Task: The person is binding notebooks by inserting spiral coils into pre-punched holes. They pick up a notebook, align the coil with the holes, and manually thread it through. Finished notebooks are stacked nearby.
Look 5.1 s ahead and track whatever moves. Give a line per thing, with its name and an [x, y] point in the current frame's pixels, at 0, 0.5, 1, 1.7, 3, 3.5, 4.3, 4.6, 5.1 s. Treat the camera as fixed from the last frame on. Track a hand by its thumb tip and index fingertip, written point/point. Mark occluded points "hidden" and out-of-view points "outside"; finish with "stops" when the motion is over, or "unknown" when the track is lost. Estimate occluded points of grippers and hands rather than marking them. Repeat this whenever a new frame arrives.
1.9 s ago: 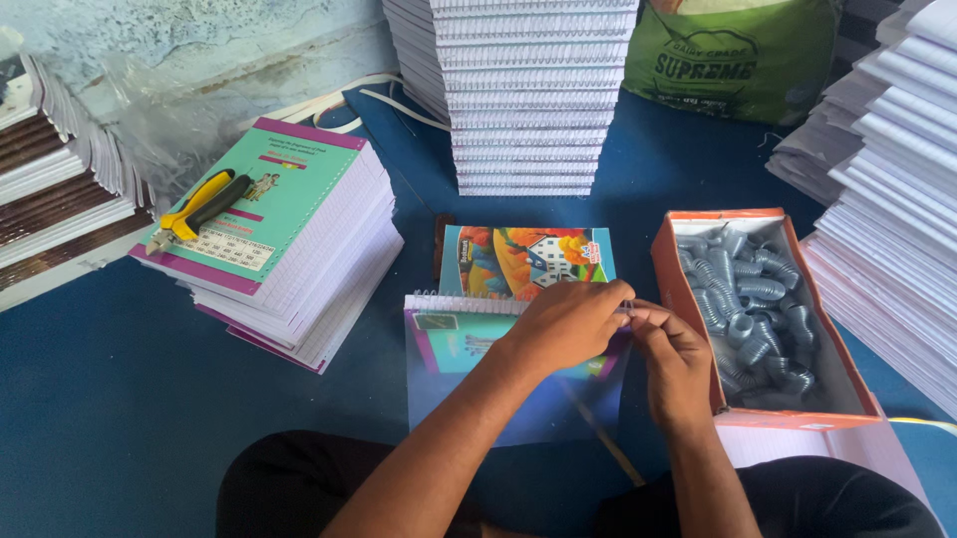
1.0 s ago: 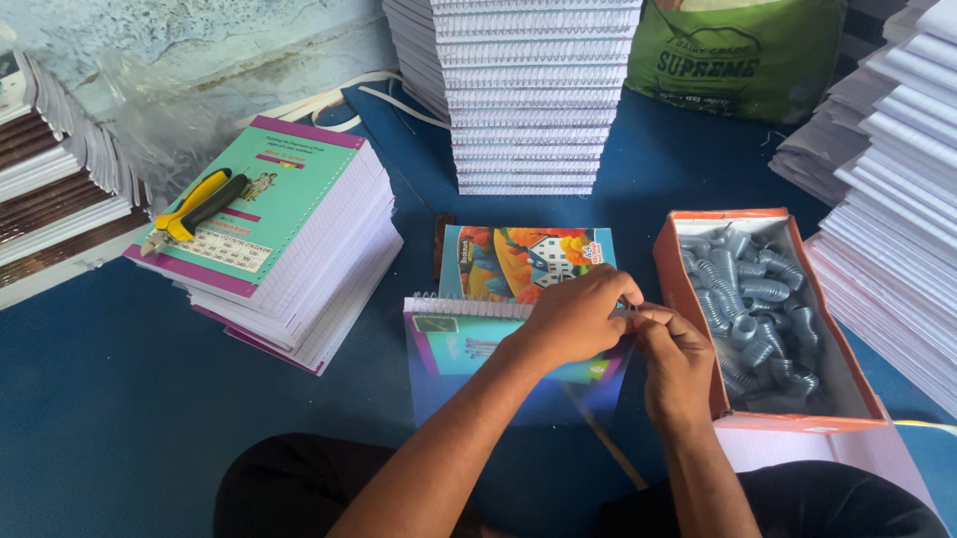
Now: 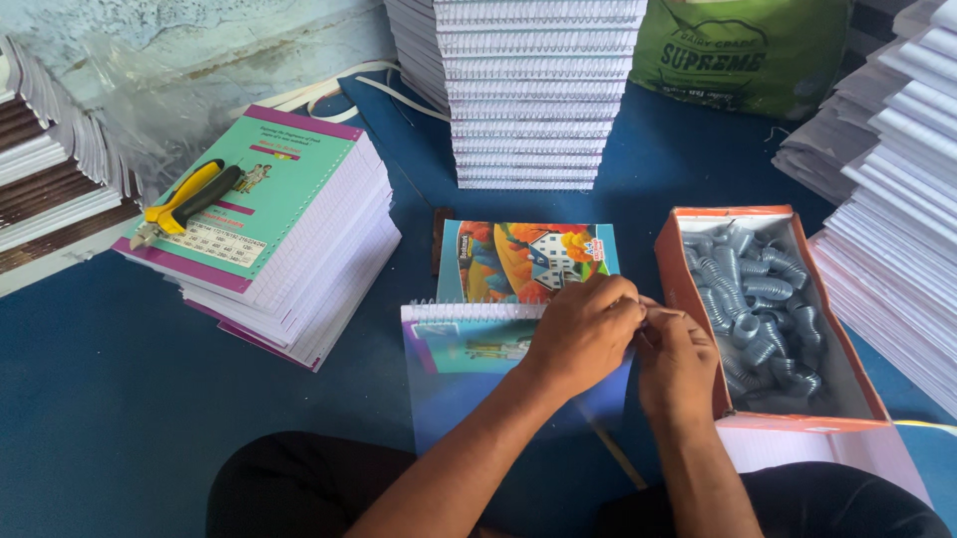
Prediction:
teal spiral-bound notebook: [508, 356] [509, 352] [511, 352] [516, 348] [527, 344] [535, 342] [533, 329] [545, 293] [522, 259]
left hand: [635, 321]/[635, 319] [635, 321]/[630, 300] [631, 315]/[622, 300] [434, 347]/[409, 293] [450, 345]/[441, 319] [535, 334]/[541, 282] [517, 306]/[528, 268] [496, 269]/[505, 245] [464, 263]/[459, 239]
right hand: [663, 316]/[647, 314] [659, 305]/[647, 304] [647, 304]/[648, 290] [633, 306]/[613, 297] [592, 344]/[598, 327] [591, 345]/[599, 325] [659, 306]/[652, 298] [698, 309]/[602, 313] [651, 319]/[599, 293]

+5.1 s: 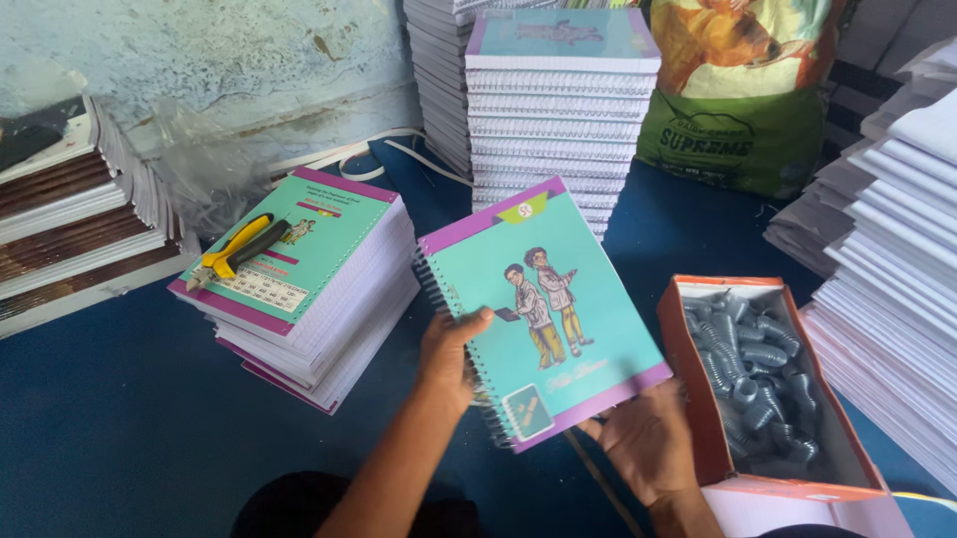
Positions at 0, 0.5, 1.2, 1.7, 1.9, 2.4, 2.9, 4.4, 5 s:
teal spiral-bound notebook: [544, 314] [544, 341] [586, 179] [572, 25] [561, 24] [555, 33] [553, 31] [557, 20] [557, 20]
left hand: [492, 315]/[486, 293] [434, 320]/[454, 316] [472, 172]/[481, 179] [478, 22]/[478, 31] [477, 20]/[476, 30] [474, 32]/[466, 42] [469, 35]/[472, 52] [516, 333]/[516, 325] [426, 249]/[421, 239]
right hand: [664, 376]/[614, 348] [621, 382]/[612, 358] [698, 177]/[680, 171] [662, 1]/[651, 7] [643, 5]/[640, 2] [633, 22]/[634, 20] [634, 13]/[628, 22] [543, 303]/[537, 309] [537, 326]/[545, 320]

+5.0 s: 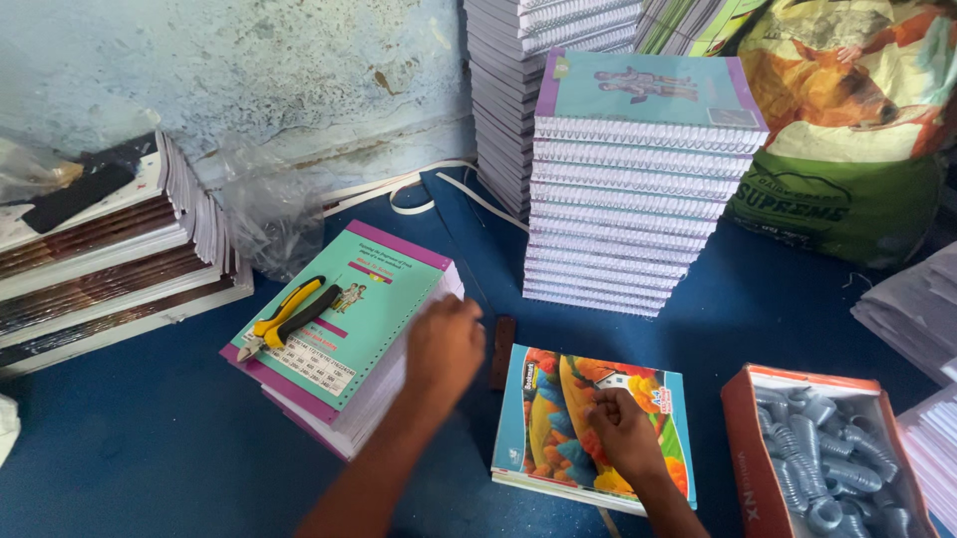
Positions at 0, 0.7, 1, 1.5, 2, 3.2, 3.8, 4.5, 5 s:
teal unbound punched notebook: [342, 314] [345, 313] [345, 317] [341, 317] [343, 314] [345, 316] [357, 315] [481, 340] [593, 359]
yellow and black cutting pliers: [287, 315] [287, 315] [287, 315] [287, 315] [287, 315] [287, 315] [294, 307] [307, 314] [301, 327]
left hand: [476, 328]/[472, 317] [425, 307]/[403, 293] [424, 304]/[399, 298] [424, 302]/[397, 295] [429, 303]/[401, 297] [402, 295]/[391, 284] [315, 327]/[303, 299] [339, 319]/[324, 290] [605, 381]/[594, 355]
right hand: [589, 409]/[597, 399] [592, 412]/[598, 402] [594, 407]/[598, 399] [467, 326]/[474, 296] [435, 308]/[453, 273] [411, 282]/[423, 288] [410, 310]/[426, 295] [549, 351]/[552, 336] [653, 364]/[658, 336]

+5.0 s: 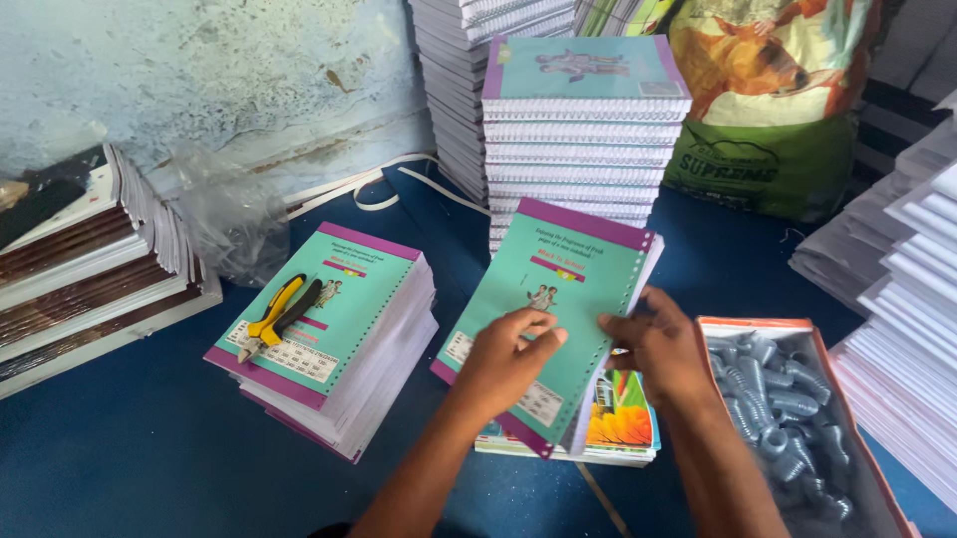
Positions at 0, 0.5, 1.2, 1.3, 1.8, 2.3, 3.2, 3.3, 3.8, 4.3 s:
teal unbound punched notebook: [550, 317] [545, 306] [543, 345] [528, 355] [529, 405] [529, 422] [570, 413] [575, 423] [586, 451] [575, 443]
left hand: [564, 337]/[554, 317] [483, 322]/[551, 318] [436, 336]/[523, 316] [422, 338]/[509, 323] [461, 390]/[476, 388] [469, 439]/[472, 437] [494, 426]/[494, 392] [500, 440]/[501, 402] [501, 469]/[501, 439] [495, 464]/[484, 423]
right hand: [606, 320]/[610, 296] [602, 356]/[586, 309] [570, 408]/[539, 364] [570, 418]/[532, 375] [543, 475]/[507, 433] [520, 513]/[503, 474] [646, 407]/[634, 388] [656, 426]/[649, 411] [652, 483]/[652, 458] [662, 476]/[657, 442]

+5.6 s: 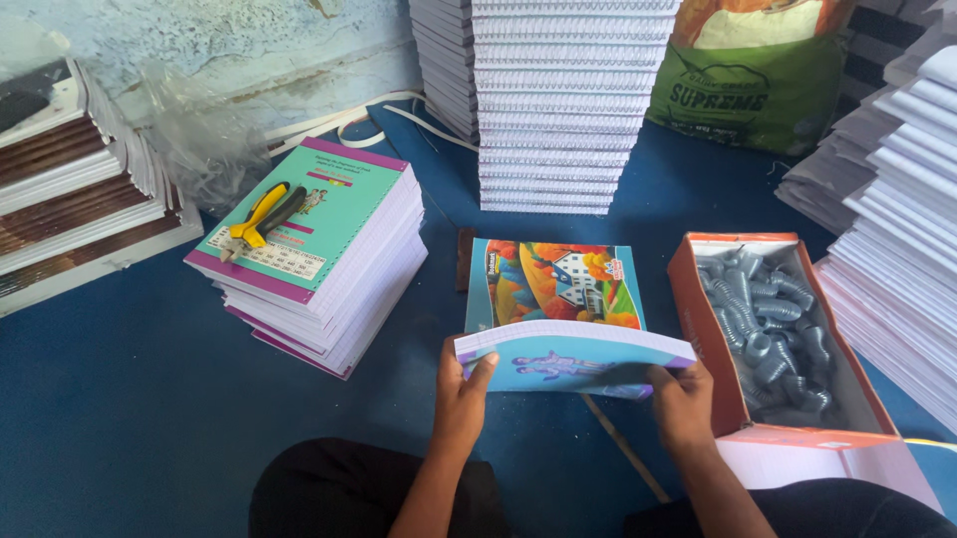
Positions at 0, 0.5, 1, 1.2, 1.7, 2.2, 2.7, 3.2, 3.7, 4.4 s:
teal unbound punched notebook: [571, 360] [570, 362] [567, 358] [568, 359] [559, 331] [608, 334] [600, 343] [599, 343] [594, 338] [580, 310]
left hand: [493, 355]/[484, 338] [495, 356]/[488, 338] [496, 354]/[489, 334] [496, 354]/[489, 332] [472, 347]/[415, 325] [539, 347]/[524, 315] [535, 352]/[513, 323] [540, 348]/[511, 319] [540, 342]/[522, 320] [555, 348]/[538, 335]
right hand: [650, 372]/[646, 354] [665, 361]/[674, 320] [542, 354]/[532, 295] [543, 350]/[538, 323] [589, 324]/[582, 301] [644, 346]/[640, 326] [628, 359]/[635, 332] [623, 358]/[627, 339] [625, 345]/[628, 329] [590, 274]/[583, 239]

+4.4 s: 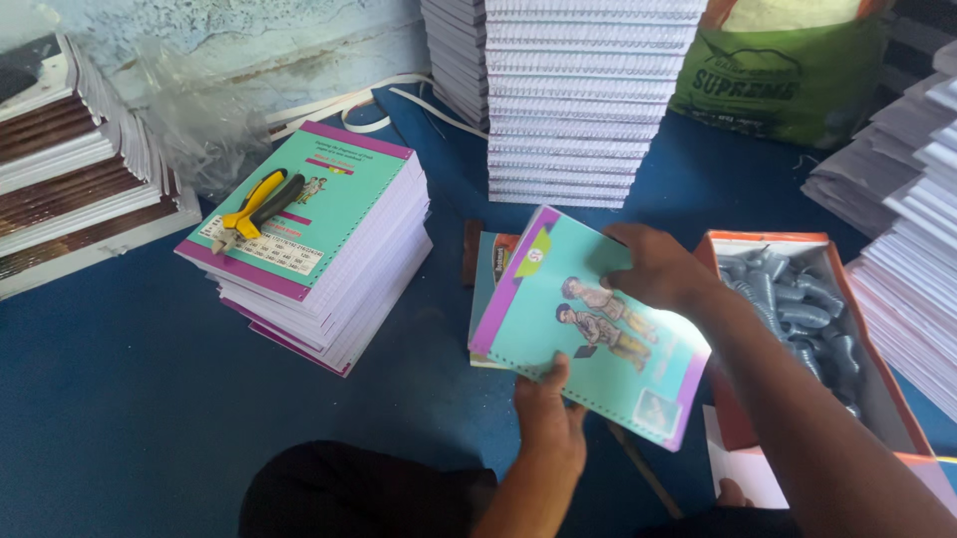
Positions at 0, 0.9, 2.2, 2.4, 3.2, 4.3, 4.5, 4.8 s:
teal unbound punched notebook: [595, 323] [567, 320] stops
gray plastic spiral coil: hidden hidden hidden hidden hidden [589, 369] [573, 365] [563, 365]
left hand: [566, 360]/[548, 345] [558, 357]/[543, 351] [563, 316]/[558, 295] [564, 323]/[559, 317] [536, 328]/[548, 310] [600, 392]/[595, 354] [571, 371]/[573, 351] [576, 374]/[573, 352]
right hand: [606, 284]/[600, 245] [556, 288]/[530, 228] [571, 281]/[552, 270] [615, 272]/[604, 249] [783, 359]/[789, 361] [628, 374]/[610, 368] [622, 375]/[605, 366] [604, 383]/[589, 374]

